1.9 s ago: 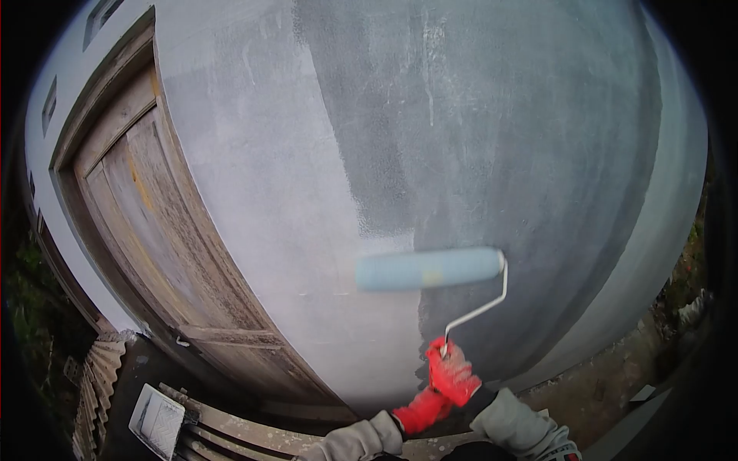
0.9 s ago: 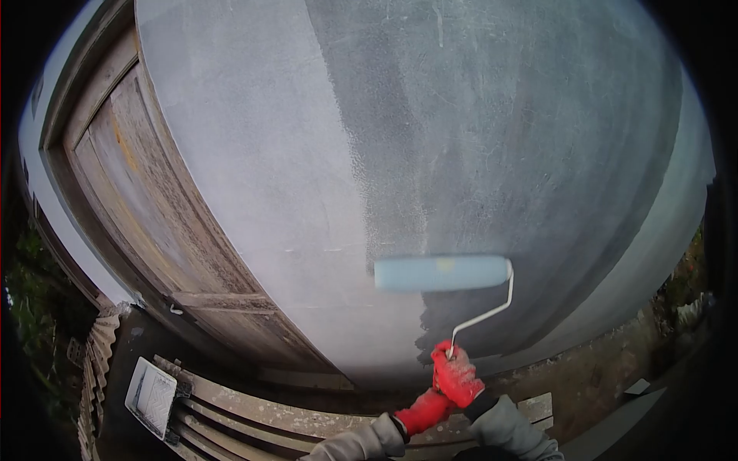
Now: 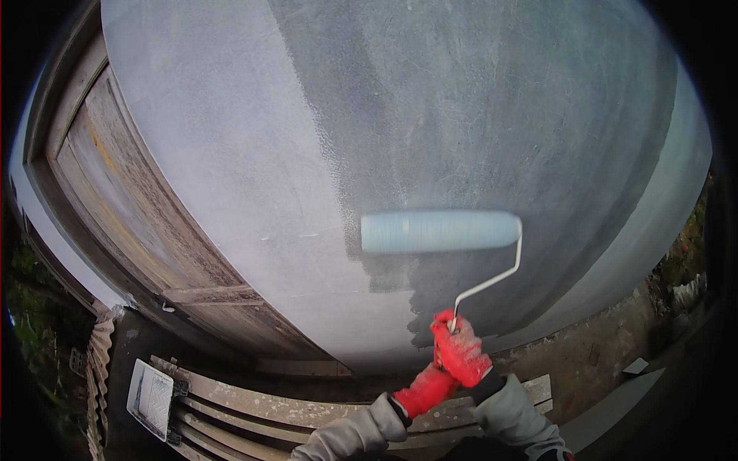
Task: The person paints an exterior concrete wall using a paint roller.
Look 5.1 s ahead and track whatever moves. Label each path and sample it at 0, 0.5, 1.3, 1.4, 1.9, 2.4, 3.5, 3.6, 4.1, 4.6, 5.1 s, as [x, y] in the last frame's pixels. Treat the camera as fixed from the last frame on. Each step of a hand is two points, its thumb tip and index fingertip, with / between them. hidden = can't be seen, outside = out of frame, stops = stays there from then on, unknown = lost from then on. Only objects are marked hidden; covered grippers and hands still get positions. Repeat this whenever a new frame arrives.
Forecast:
light blue paint roller: [441, 232] [434, 283] [437, 268] [437, 284] [428, 290] [449, 225] [432, 312] [434, 302] [433, 316] [431, 286] [435, 331]
left hand: [456, 386]/[459, 383] [450, 361]/[453, 343] [472, 314]/[478, 321] [467, 325]/[474, 333] [436, 341]/[429, 346] [412, 366]/[415, 359] [398, 384]/[398, 382] [401, 385]/[402, 383] stops
right hand: [434, 328]/[436, 326] [442, 355]/[442, 351] [456, 375]/[456, 370] [454, 382]/[453, 380] [446, 382]/[447, 382] [452, 352]/[447, 356] [446, 392]/[441, 398] [448, 389]/[443, 395] [446, 390]/[445, 396] [454, 387]/[451, 394] [445, 390]/[444, 401]

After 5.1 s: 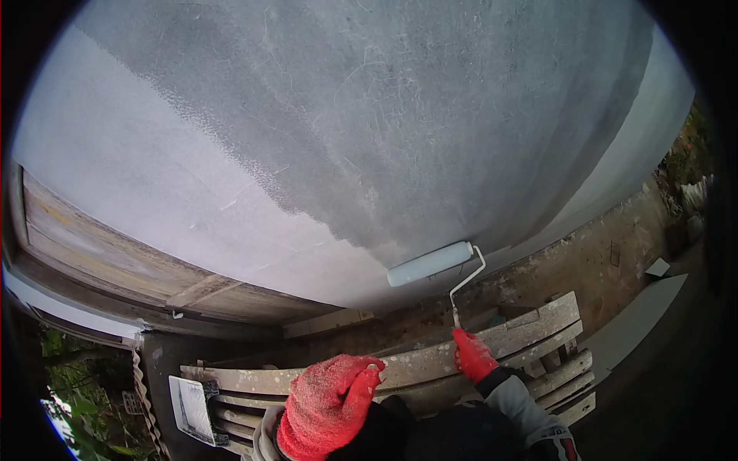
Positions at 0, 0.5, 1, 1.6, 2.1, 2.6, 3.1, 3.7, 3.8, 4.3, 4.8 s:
light blue paint roller: [431, 264] [416, 216] [427, 240] [443, 263] [424, 215] [422, 235] [394, 160] [344, 19] [374, 94] outside [369, 68]
left hand: [371, 369]/[376, 367] [374, 363]/[379, 363] [385, 364]/[388, 364] [394, 363]/[396, 362] [396, 363]/[398, 362] [411, 361]/[408, 356] [470, 281]/[466, 271] [488, 165]/[495, 201] [478, 211]/[483, 239] [480, 100]/[495, 158] [482, 192]/[484, 233]
right hand: [457, 332]/[458, 344] [469, 330]/[466, 338] [470, 337]/[467, 346] [464, 325]/[463, 334] [472, 333]/[471, 342] [464, 340]/[465, 350] [454, 324]/[452, 318] [494, 289]/[477, 275] [478, 302]/[464, 299] [488, 258]/[465, 260] [476, 292]/[455, 292]

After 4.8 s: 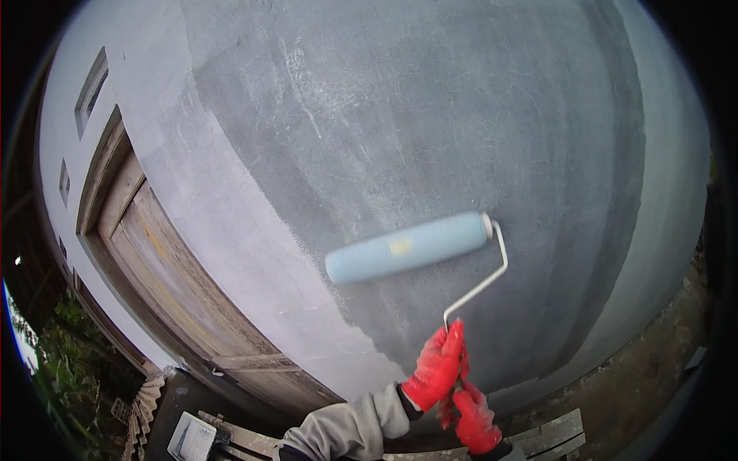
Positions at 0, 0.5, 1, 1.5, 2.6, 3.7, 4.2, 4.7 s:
light blue paint roller: [408, 248] [432, 296] [410, 242] [446, 274] [434, 276] [457, 367] [472, 357] [538, 328]
left hand: [458, 324]/[461, 349] [472, 349]/[475, 373] [464, 310]/[468, 339] [463, 332]/[465, 360] [459, 334]/[461, 360] [433, 418]/[432, 409] [432, 404]/[433, 403] [452, 417]/[455, 415]
right hand: [457, 389]/[445, 390] [484, 400]/[465, 408] [489, 374]/[470, 372] [481, 388]/[474, 379] [450, 400]/[455, 381] [471, 438]/[479, 439] [490, 442]/[491, 442] [546, 411]/[546, 418]

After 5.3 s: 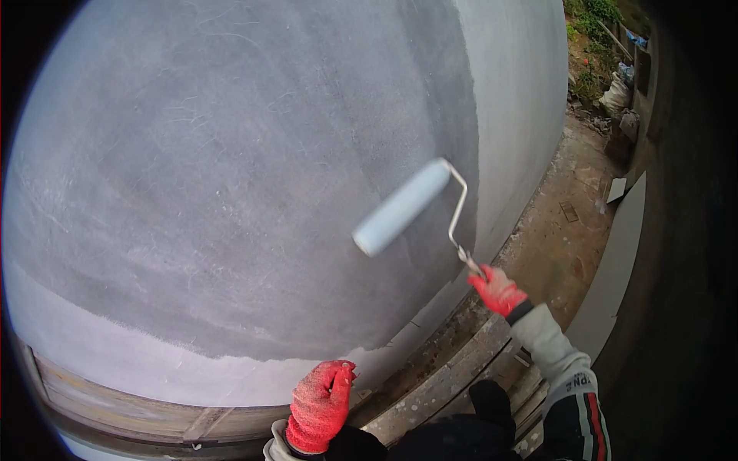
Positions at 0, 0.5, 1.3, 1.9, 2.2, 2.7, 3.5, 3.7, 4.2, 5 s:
light blue paint roller: [402, 206] [367, 172] [426, 267] [357, 337] [360, 354] [347, 356] [358, 359] [352, 357] [347, 358] [353, 359]
left hand: [344, 370]/[348, 368] [379, 327]/[378, 327] [303, 340]/[316, 345] [267, 404]/[283, 404] [265, 414]/[280, 410] [267, 420]/[280, 415] stops
right hand: [470, 275]/[475, 273] [461, 246]/[471, 242] [502, 301]/[508, 300] [410, 376]/[413, 376] [390, 372]/[398, 378] [388, 374]/[395, 379] [386, 365]/[392, 373] [395, 370]/[401, 376] [393, 372]/[398, 379] [394, 368]/[402, 374]

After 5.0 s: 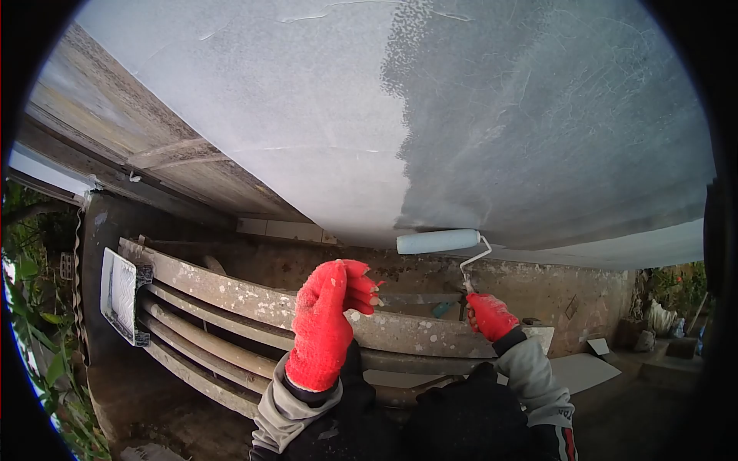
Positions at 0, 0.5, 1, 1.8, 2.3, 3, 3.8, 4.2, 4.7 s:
light blue paint roller: [438, 241] [432, 238] [432, 241] [435, 240] [488, 221] [548, 175] [451, 245] [561, 223] hidden
right hand: [470, 293]/[472, 307] [454, 275]/[456, 289] [449, 269]/[449, 283] [452, 269]/[453, 281] [508, 332]/[501, 338] [526, 328]/[525, 326] [455, 285]/[455, 284] [559, 346]/[550, 356] [657, 304]/[651, 300]

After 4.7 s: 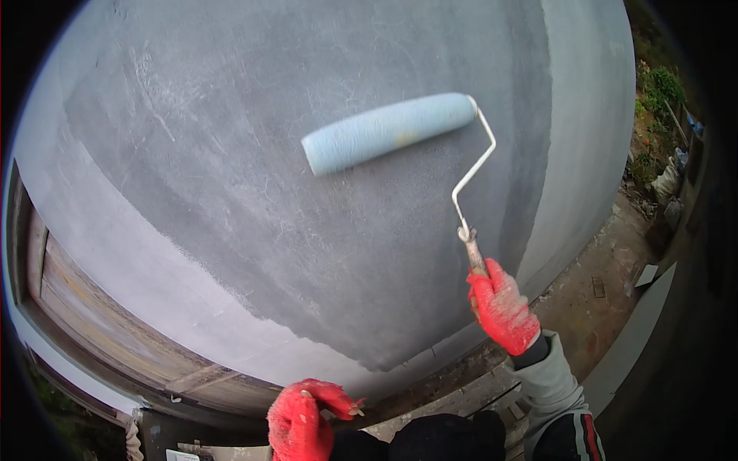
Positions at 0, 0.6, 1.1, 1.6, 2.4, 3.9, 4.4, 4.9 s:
light blue paint roller: [390, 131] [415, 266] [378, 35] [411, 187] [413, 95] [464, 277] [440, 184] [464, 314]
left hand: [296, 389]/[338, 390] [342, 397]/[372, 395] [340, 398]/[370, 394] [339, 388]/[369, 388] [350, 388]/[377, 398] [379, 368]/[391, 377] [353, 382]/[374, 389] [369, 369]/[382, 381]
right hand: [474, 287]/[474, 288] [468, 353]/[474, 354] [457, 208]/[463, 210] [457, 309]/[462, 311] [466, 236]/[464, 242] [512, 335]/[518, 339] [509, 285]/[511, 288] [497, 337]/[504, 341]

